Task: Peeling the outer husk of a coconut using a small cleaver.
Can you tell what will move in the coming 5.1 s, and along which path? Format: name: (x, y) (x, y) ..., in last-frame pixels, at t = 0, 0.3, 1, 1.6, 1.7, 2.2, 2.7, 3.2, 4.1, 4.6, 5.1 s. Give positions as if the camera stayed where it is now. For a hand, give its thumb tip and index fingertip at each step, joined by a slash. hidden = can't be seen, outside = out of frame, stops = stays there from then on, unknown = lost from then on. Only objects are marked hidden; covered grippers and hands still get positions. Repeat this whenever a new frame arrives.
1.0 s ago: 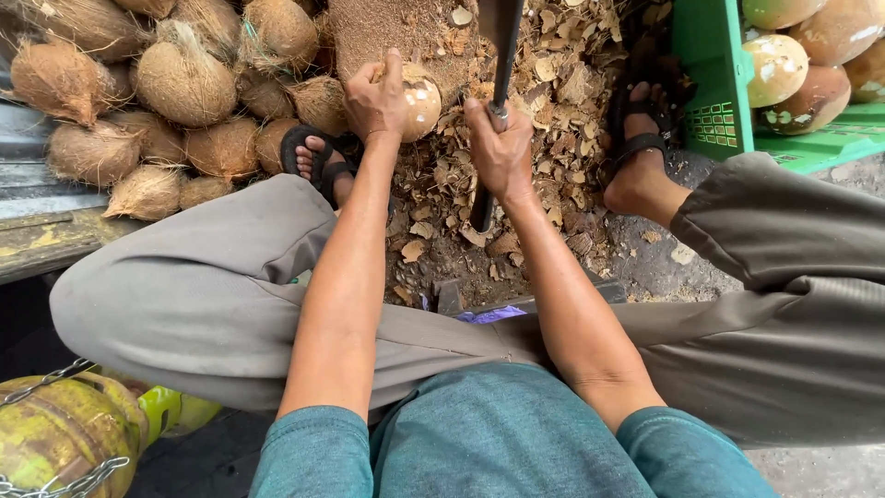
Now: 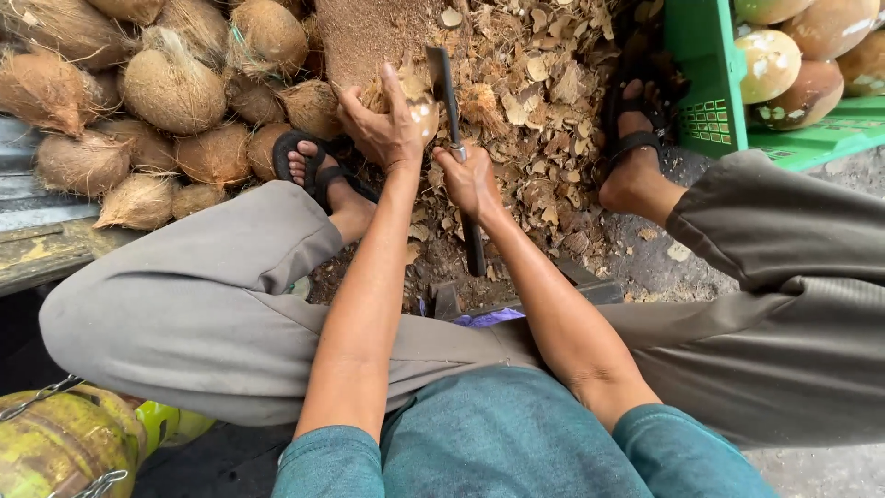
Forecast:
small black-handled cleaver: (458, 149) (486, 116) (484, 127) (469, 161) (456, 152) (464, 145) (475, 143) (450, 174) (464, 152) (469, 132) (488, 109)
left hand: (380, 67)/(371, 85) (376, 50)/(382, 84) (380, 54)/(382, 88) (388, 73)/(364, 73) (388, 76)/(366, 78) (383, 61)/(384, 86) (381, 64)/(379, 85) (375, 66)/(369, 90) (387, 53)/(395, 77) (390, 53)/(399, 74) (393, 61)/(401, 80)
right hand: (441, 148)/(453, 170) (454, 124)/(473, 151) (453, 124)/(466, 153) (445, 151)/(463, 167) (438, 157)/(457, 172) (442, 142)/(456, 163) (450, 140)/(460, 158) (428, 171)/(434, 185) (447, 138)/(464, 162) (443, 126)/(462, 152) (454, 111)/(467, 142)

